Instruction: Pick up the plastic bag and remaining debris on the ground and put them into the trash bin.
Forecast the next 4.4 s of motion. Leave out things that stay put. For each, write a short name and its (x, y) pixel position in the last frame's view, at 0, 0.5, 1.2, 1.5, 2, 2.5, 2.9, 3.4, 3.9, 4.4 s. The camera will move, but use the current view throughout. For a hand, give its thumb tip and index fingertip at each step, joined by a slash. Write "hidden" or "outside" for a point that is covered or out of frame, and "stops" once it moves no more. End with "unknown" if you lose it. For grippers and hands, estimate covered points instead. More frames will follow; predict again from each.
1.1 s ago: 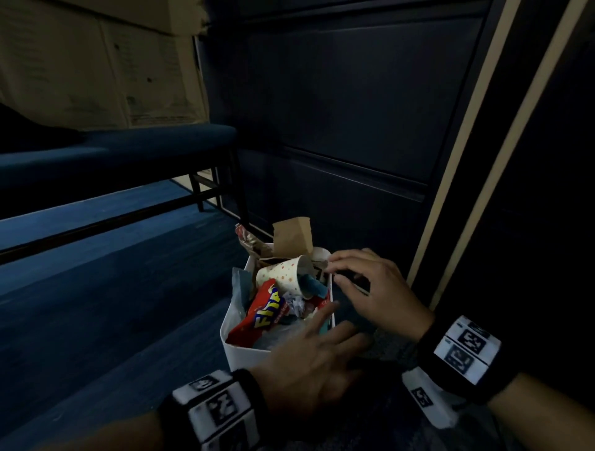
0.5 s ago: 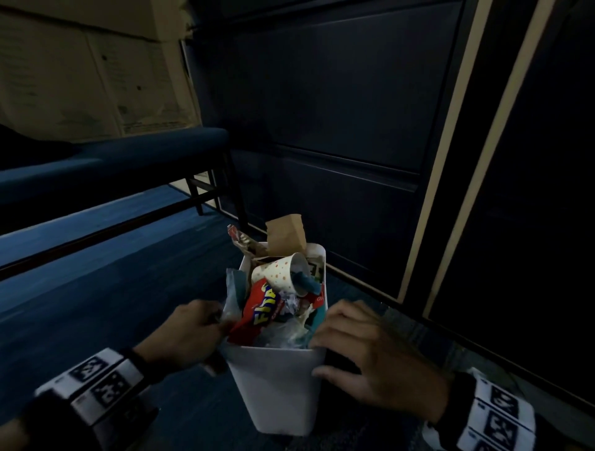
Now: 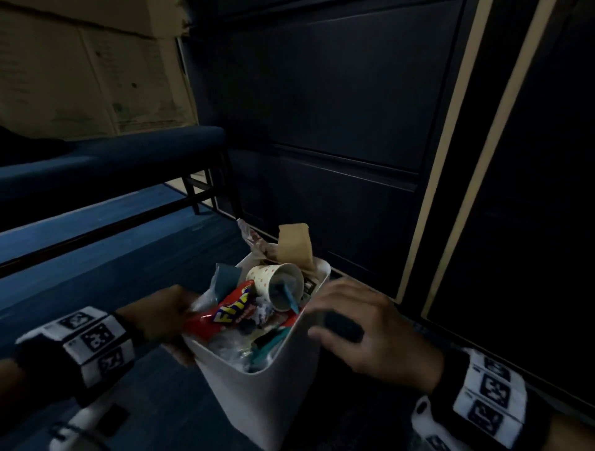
white trash bin filled with trash: (260, 339) (256, 336) (263, 343) (282, 310) (428, 268) outside outside outside outside outside
right hand: (311, 331)/(308, 309) (322, 315)/(316, 298) (317, 344)/(324, 331) (336, 313)/(347, 302) (488, 297)/(509, 296) outside outside unknown

